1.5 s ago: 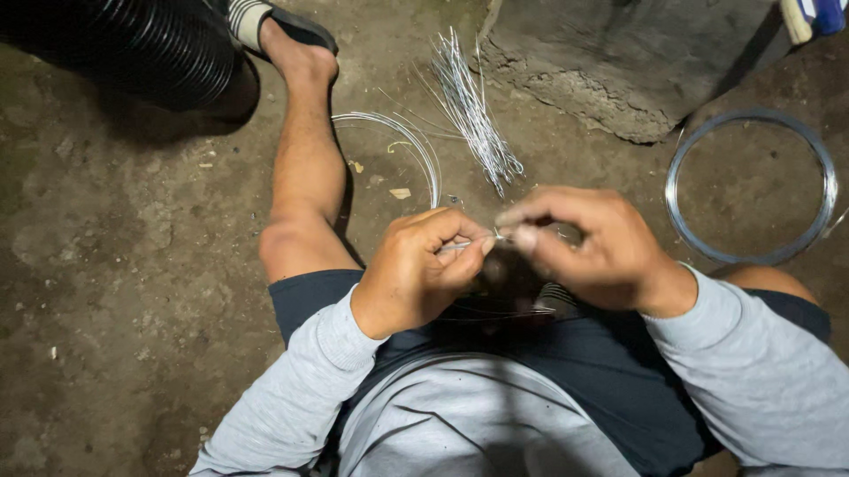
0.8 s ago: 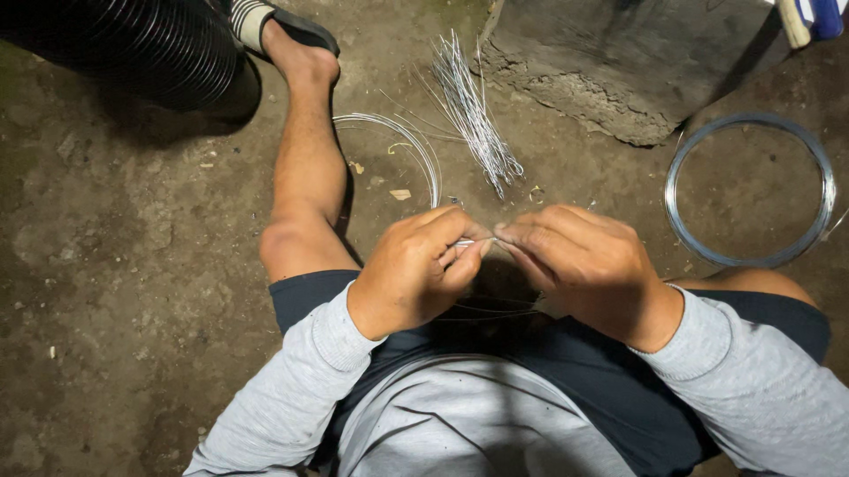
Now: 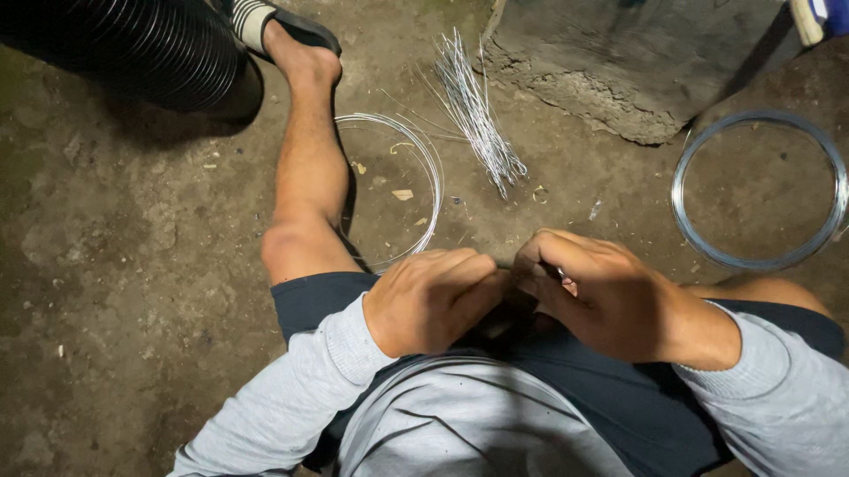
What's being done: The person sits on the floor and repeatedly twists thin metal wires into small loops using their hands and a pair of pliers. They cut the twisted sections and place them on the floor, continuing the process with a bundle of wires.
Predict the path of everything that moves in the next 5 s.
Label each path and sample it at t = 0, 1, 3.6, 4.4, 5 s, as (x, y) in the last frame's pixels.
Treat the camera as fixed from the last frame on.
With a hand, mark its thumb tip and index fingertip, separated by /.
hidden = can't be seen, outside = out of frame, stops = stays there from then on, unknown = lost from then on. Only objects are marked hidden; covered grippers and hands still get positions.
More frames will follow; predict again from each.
bunch of long thin wires with a looped end: (505, 269) (542, 250) (366, 279) (410, 231) (380, 187)
pliers with blue and cream handles: (820, 17) (820, 17) (633, 59) (433, 187) (443, 237)
left hand: (501, 295)/(473, 292) (528, 261)/(532, 252) (363, 293)/(378, 285) (400, 280)/(389, 247) (350, 242)/(345, 224)
right hand: (532, 290)/(533, 280) (558, 257)/(571, 249) (659, 59)/(639, 56) (455, 212)/(437, 217) (456, 265)/(446, 256)

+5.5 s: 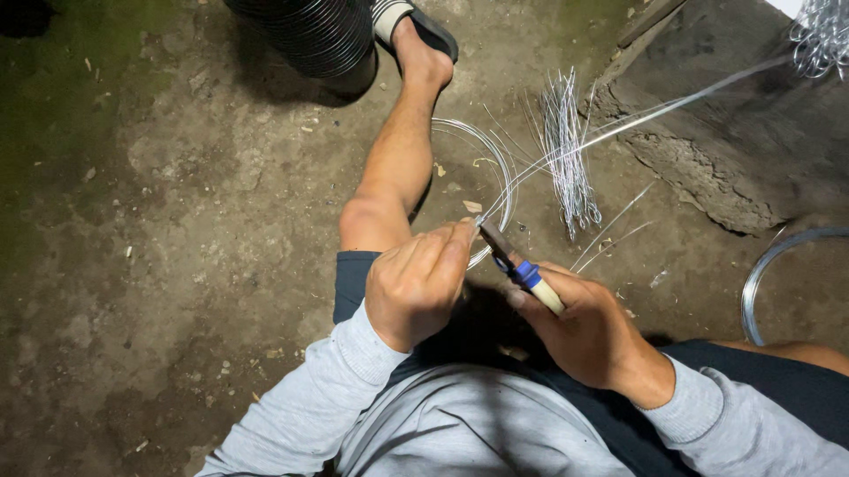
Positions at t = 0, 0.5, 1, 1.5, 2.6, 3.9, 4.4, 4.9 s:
bunch of long thin wires with a looped end: (499, 201) (501, 207) (503, 208) (501, 205) (507, 216) (509, 222) (509, 225) (507, 230)
left hand: (458, 247)/(467, 221) (455, 256)/(469, 221) (465, 252)/(472, 224) (473, 240)/(468, 240) (475, 242)/(485, 246) (473, 241)/(487, 252) stops
right hand: (514, 296)/(510, 283) (517, 298)/(533, 298) (520, 296)/(514, 279) (510, 302)/(507, 292) (506, 289)/(504, 276) (499, 289)/(493, 274) (495, 292)/(493, 281) (501, 291)/(490, 259)

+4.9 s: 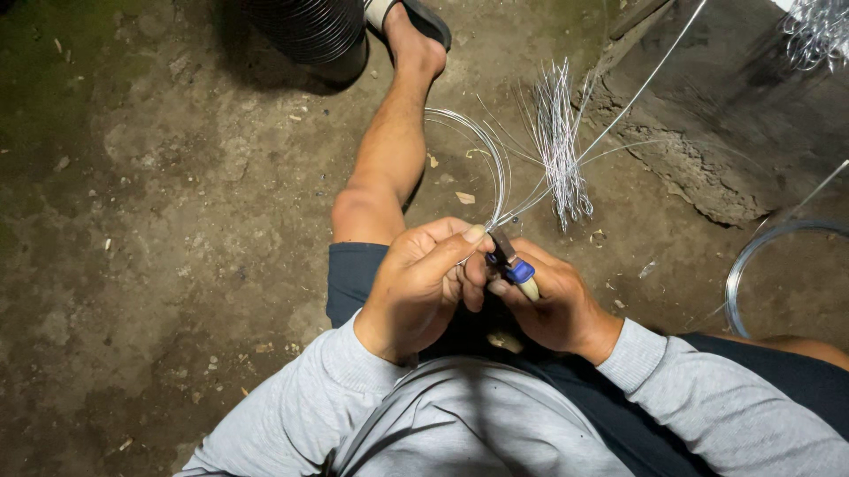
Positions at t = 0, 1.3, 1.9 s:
left hand: (468, 233)/(486, 248) (482, 244)/(476, 244) (475, 240)/(474, 243)
right hand: (496, 283)/(484, 250) (504, 286)/(497, 266) (502, 286)/(503, 280)

